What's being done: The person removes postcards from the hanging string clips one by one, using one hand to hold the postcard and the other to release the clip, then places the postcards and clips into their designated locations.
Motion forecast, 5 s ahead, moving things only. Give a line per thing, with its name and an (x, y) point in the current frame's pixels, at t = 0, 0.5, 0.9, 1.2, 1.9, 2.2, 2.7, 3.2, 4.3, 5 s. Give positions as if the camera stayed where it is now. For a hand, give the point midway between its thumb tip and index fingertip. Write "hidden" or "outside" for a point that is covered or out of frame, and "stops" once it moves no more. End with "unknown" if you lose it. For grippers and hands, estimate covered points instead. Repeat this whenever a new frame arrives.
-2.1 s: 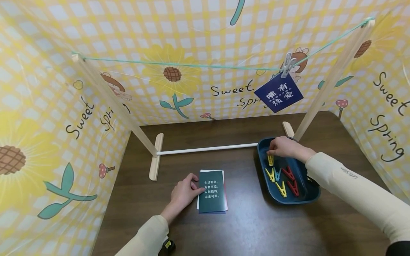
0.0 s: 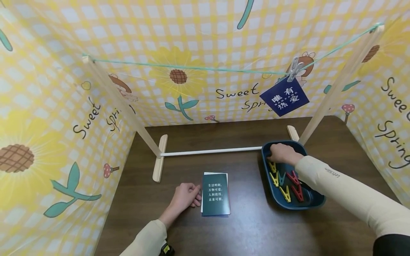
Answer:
left hand: (194, 189) (195, 190) (194, 186) (195, 183) (202, 173) (207, 172) (214, 169) (221, 156) (242, 138) (252, 118)
right hand: (262, 159) (265, 160) (270, 164) (272, 166) (266, 166) (265, 165) (262, 164) (262, 156) (275, 121) (283, 86)

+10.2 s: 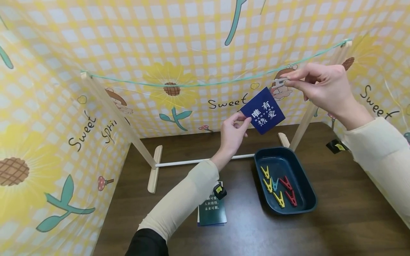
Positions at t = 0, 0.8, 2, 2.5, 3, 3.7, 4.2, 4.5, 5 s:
navy blue postcard: (263, 111) (258, 117) (251, 135) (247, 141) (245, 149) (236, 156) (232, 164) (231, 170) (230, 179)
translucent grey clothespin: (281, 82) (279, 98) (278, 108) (277, 117) (276, 129) (275, 141) (273, 148) (274, 153) (276, 157)
left hand: (243, 118) (238, 123) (231, 136) (226, 141) (224, 147) (215, 152) (212, 159) (211, 165) (211, 173)
right hand: (282, 84) (278, 98) (273, 107) (272, 115) (271, 125) (269, 137) (266, 145) (267, 150) (269, 153)

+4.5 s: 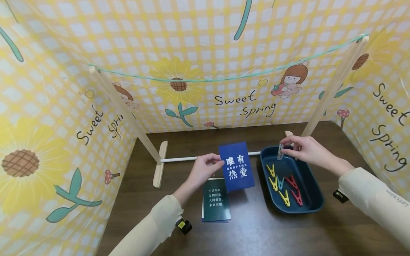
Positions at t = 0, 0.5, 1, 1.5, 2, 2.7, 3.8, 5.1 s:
navy blue postcard: (236, 167) (235, 176) (231, 184) (226, 189) (221, 192) (216, 198) stops
translucent grey clothespin: (281, 151) (283, 155) (283, 163) (284, 168) stops
left hand: (216, 162) (216, 169) (212, 177) (208, 181) (203, 184) (199, 189) (196, 189) (195, 188)
right hand: (273, 148) (276, 151) (276, 158) (276, 163) (276, 165) (277, 165) (274, 163) (272, 165)

